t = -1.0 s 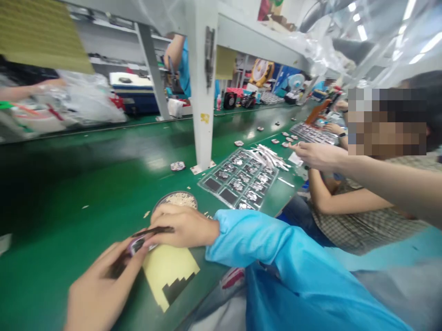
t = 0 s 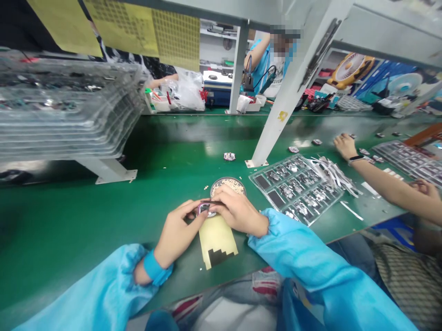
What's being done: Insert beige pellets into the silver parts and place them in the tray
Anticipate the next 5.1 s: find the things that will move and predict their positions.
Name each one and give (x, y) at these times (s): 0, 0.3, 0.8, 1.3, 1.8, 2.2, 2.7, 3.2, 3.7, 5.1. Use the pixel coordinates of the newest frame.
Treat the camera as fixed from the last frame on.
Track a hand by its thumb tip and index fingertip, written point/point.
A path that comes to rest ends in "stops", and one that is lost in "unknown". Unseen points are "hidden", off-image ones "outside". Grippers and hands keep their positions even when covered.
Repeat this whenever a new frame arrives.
black tweezers: (212, 202) (231, 186) (235, 186) (242, 187) (224, 220) (223, 221) (234, 207) (230, 211) (233, 208) (263, 169)
small silver part: (204, 210) (205, 208) (201, 187) (178, 157) stops
small silver part: (229, 156) (229, 156) (229, 156) (226, 156) (200, 210) (206, 222) (208, 224) (208, 223) (207, 221) (204, 218)
left hand: (207, 210)/(209, 201) (206, 210)/(206, 200) (201, 187)/(199, 179) (238, 149)/(231, 157) (207, 220)/(207, 197) (208, 218)/(214, 213) (208, 221)/(216, 213) (207, 222)/(215, 212) (206, 224)/(215, 211) (205, 211)/(211, 208)
right hand: (214, 205)/(212, 202) (226, 189)/(223, 184) (227, 188)/(224, 188) (245, 165)/(240, 182) (214, 236)/(215, 231) (214, 241)/(215, 234) (223, 215)/(221, 212) (220, 219)/(217, 217) (219, 221)/(218, 215) (256, 176)/(259, 174)

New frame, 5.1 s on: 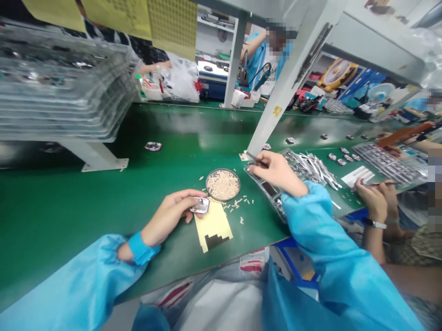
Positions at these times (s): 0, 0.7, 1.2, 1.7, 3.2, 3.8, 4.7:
black tweezers: (257, 160) (220, 186) (220, 185) (221, 185) (223, 183) (215, 191) (227, 178)
small silver part: (200, 205) (201, 194) (202, 194) (202, 193) (203, 198) (201, 199) (179, 153)
left hand: (202, 197)/(207, 196) (205, 203)/(202, 184) (206, 203)/(202, 184) (205, 200)/(202, 183) (204, 200)/(206, 196) (204, 200)/(208, 195) (181, 157)/(175, 148)
right hand: (251, 166)/(253, 165) (206, 195)/(211, 202) (206, 194)/(213, 202) (207, 192)/(212, 201) (211, 189)/(211, 188) (207, 201)/(209, 199) (223, 180)/(221, 181)

